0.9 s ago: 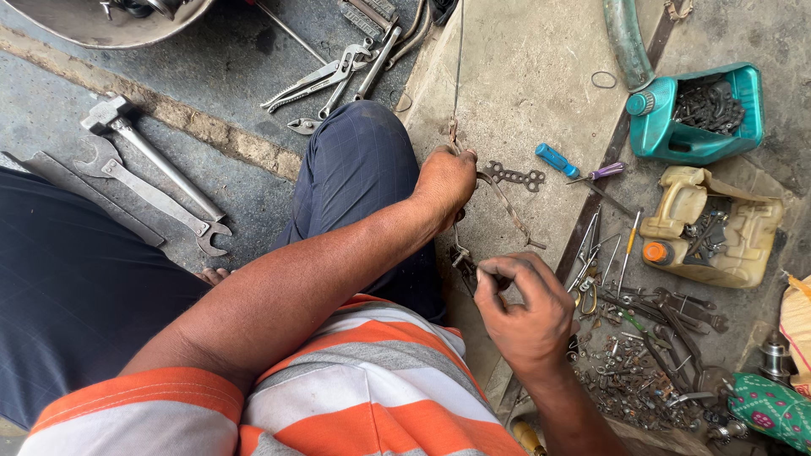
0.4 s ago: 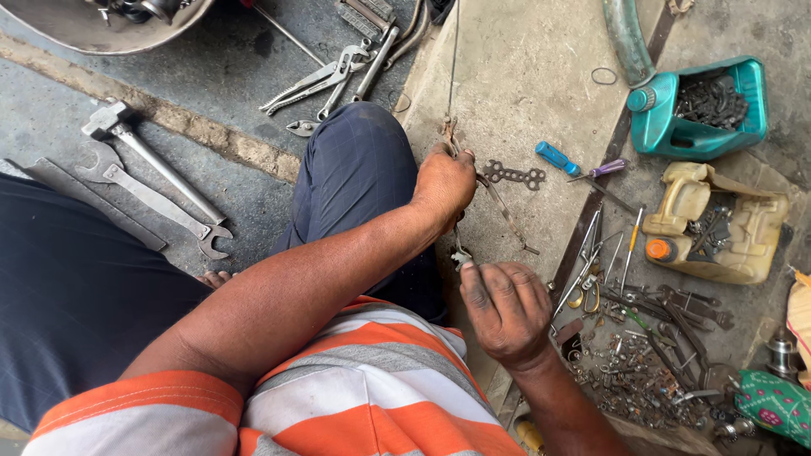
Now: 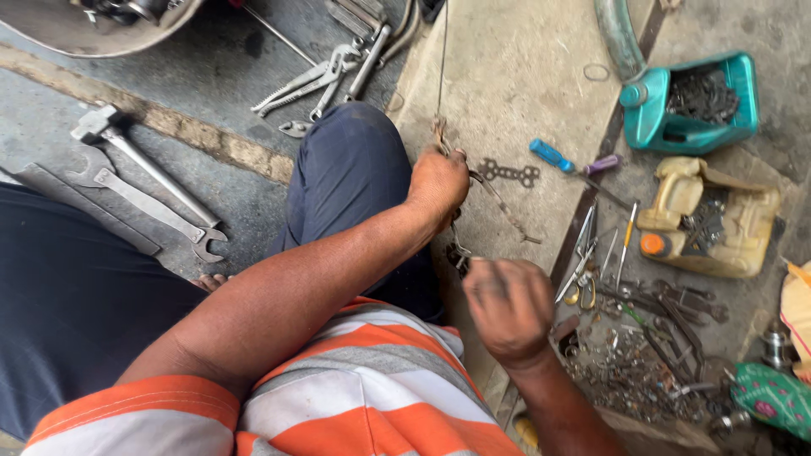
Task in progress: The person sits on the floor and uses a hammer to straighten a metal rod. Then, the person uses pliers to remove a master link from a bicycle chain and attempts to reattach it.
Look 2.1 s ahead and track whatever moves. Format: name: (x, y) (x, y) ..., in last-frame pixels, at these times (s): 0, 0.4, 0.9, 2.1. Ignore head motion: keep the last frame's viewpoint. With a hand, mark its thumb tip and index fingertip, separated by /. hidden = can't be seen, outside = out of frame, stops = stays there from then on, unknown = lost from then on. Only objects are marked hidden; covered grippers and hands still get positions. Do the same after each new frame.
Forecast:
metal bicycle brake stirrup with thin rod: (456, 165) (469, 177) (483, 163) (480, 154)
left hand: (460, 153)/(451, 163) (470, 150)/(481, 169) (477, 132)/(491, 147) (470, 128)/(485, 147)
right hand: (479, 269)/(483, 260) (480, 270)/(488, 264) (509, 260)/(519, 258) (498, 253)/(505, 251)

